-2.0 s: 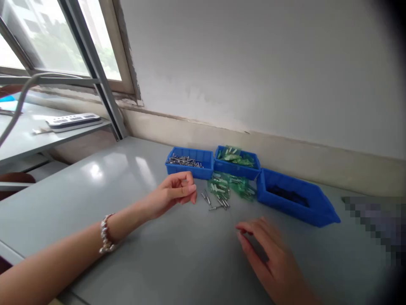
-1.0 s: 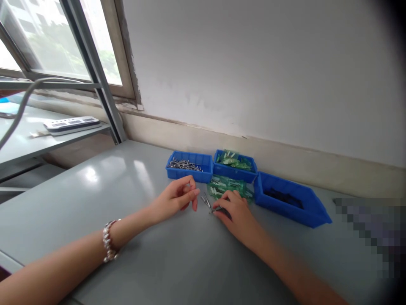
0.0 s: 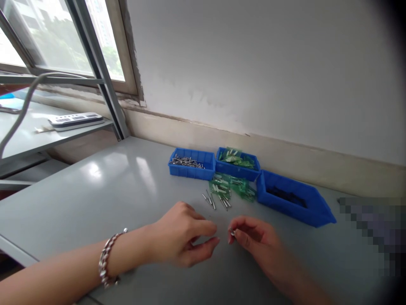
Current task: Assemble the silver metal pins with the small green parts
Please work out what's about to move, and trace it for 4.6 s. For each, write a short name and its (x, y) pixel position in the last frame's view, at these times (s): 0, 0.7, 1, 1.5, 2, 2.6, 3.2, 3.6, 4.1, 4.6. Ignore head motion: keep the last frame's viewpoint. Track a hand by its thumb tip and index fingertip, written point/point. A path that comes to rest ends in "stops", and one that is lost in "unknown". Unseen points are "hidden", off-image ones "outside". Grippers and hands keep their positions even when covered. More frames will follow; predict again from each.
silver metal pin: (233, 234) (222, 246) (224, 237) (222, 223) (222, 225) (169, 152) (172, 156) (172, 156) (172, 156) hidden
left hand: (214, 244)/(197, 244) (217, 253)/(211, 254) (218, 237)/(204, 245) (215, 218)/(202, 235) (213, 221)/(203, 231) (167, 151)/(164, 160) (170, 154)/(166, 159) stops
right hand: (231, 228)/(229, 233) (220, 242)/(217, 249) (231, 227)/(222, 228) (237, 217)/(229, 232) (238, 217)/(230, 233) (236, 220)/(228, 236) (235, 224)/(227, 236) (235, 226)/(227, 236) stops

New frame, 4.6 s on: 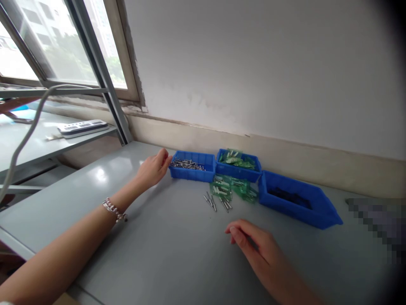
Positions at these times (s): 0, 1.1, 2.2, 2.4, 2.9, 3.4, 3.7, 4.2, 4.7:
silver metal pin: (225, 204) (225, 204) (238, 209) (231, 214) (230, 214) (226, 223) (224, 230) (222, 228) (216, 223)
left hand: (172, 157)/(166, 161) (175, 162)/(171, 166) (197, 193)/(192, 198) (199, 198)/(192, 200) (203, 204)/(195, 205) (211, 235)/(211, 224) (215, 236)/(215, 232) (217, 238)/(218, 225) (214, 220)/(215, 219)
right hand: (233, 229)/(227, 240) (235, 226)/(230, 233) (243, 209)/(240, 214) (239, 213)/(235, 218) (238, 212)/(237, 218) (246, 225)/(238, 229) (246, 235)/(232, 235) (245, 235)/(229, 235) (232, 230)/(223, 220)

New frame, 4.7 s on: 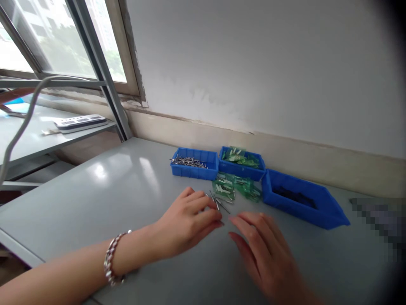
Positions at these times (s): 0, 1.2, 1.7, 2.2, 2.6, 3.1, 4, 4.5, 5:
silver metal pin: (221, 223) (173, 155) hidden hidden hidden hidden hidden hidden hidden
silver metal pin: (223, 207) (223, 207) (223, 207) (222, 205) (222, 213) (222, 231) (220, 223) stops
left hand: (219, 220)/(220, 219) (174, 151)/(175, 147) (172, 151)/(169, 155) (190, 176)/(194, 178) (210, 211)/(205, 205) (222, 237)/(216, 236) (220, 235)/(210, 237) (219, 215)/(204, 225) (220, 215)/(202, 225)
right hand: (238, 231)/(229, 220) (239, 229)/(231, 220) (244, 216)/(239, 217) (227, 207)/(224, 209) (230, 211)/(228, 217) (228, 230)/(226, 239) (225, 239)/(216, 230) (225, 235)/(220, 232) (228, 236)/(223, 235)

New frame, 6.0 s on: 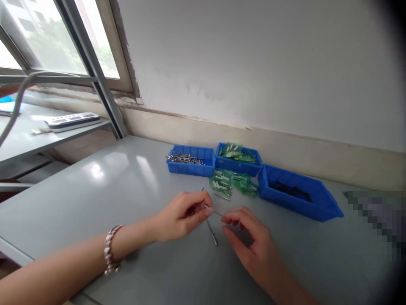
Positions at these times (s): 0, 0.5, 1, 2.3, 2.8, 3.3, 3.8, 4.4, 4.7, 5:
silver metal pin: (215, 212) (185, 174) (167, 151) hidden hidden hidden hidden hidden hidden hidden
silver metal pin: (213, 235) (213, 235) (213, 235) (213, 235) (213, 235) (204, 246) (218, 230) (217, 227) (214, 215) (214, 216)
left hand: (212, 211)/(205, 218) (197, 189)/(193, 194) (165, 150)/(162, 156) (163, 144)/(160, 147) (184, 170)/(182, 176) (199, 191)/(189, 195) (214, 237)/(206, 224) (212, 230)/(207, 231) (211, 211)/(202, 219) (211, 210)/(202, 220)
right hand: (228, 226)/(223, 226) (231, 223)/(224, 219) (231, 223)/(225, 220) (229, 224)/(223, 222) (222, 234)/(209, 226) (216, 243)/(209, 247) (223, 226)/(220, 231) (219, 232)/(215, 215) (217, 237)/(215, 217) (218, 236)/(216, 218)

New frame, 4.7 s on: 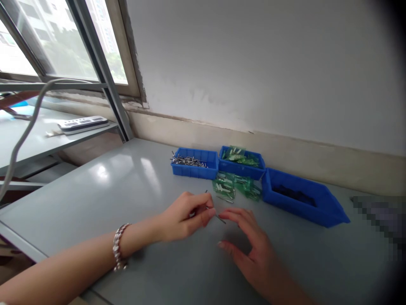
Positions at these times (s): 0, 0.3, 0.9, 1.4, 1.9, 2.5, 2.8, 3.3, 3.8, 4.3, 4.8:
silver metal pin: (218, 217) (219, 218) (218, 217) (215, 216) (219, 215) (219, 220) (221, 218) (212, 214) (210, 209) (173, 153) (174, 154)
left hand: (215, 213)/(206, 221) (216, 212)/(206, 221) (214, 218)/(210, 221) (211, 220)/(210, 223) (216, 208)/(206, 218) (214, 220)/(210, 225) (212, 219)/(210, 222) (205, 218)/(208, 221) (204, 213)/(206, 214) (169, 151)/(167, 153) (172, 149)/(170, 152)
right hand: (221, 239)/(219, 219) (222, 238)/(221, 220) (222, 238)/(220, 220) (224, 238)/(220, 220) (225, 234)/(222, 216) (225, 232)/(223, 217) (226, 233)/(223, 218) (225, 233)/(222, 217) (227, 231)/(223, 217) stops

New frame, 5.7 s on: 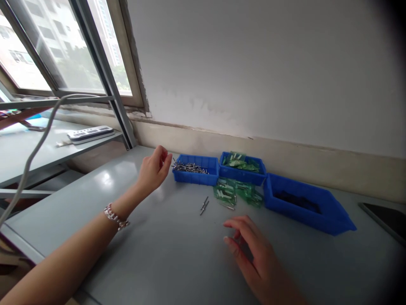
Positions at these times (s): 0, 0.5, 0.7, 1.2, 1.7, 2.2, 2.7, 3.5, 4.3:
pair of silver metal pins: (204, 206) (204, 206) (206, 203) (208, 208) (212, 208) (219, 224) (221, 228) stops
left hand: (171, 156)/(167, 160) (205, 208)/(206, 199) (204, 208)/(207, 200) (203, 210)/(207, 201) (207, 209)/(210, 202) (217, 227)/(219, 221) (217, 232)/(219, 225) (217, 231)/(220, 227) (222, 237)/(222, 228)

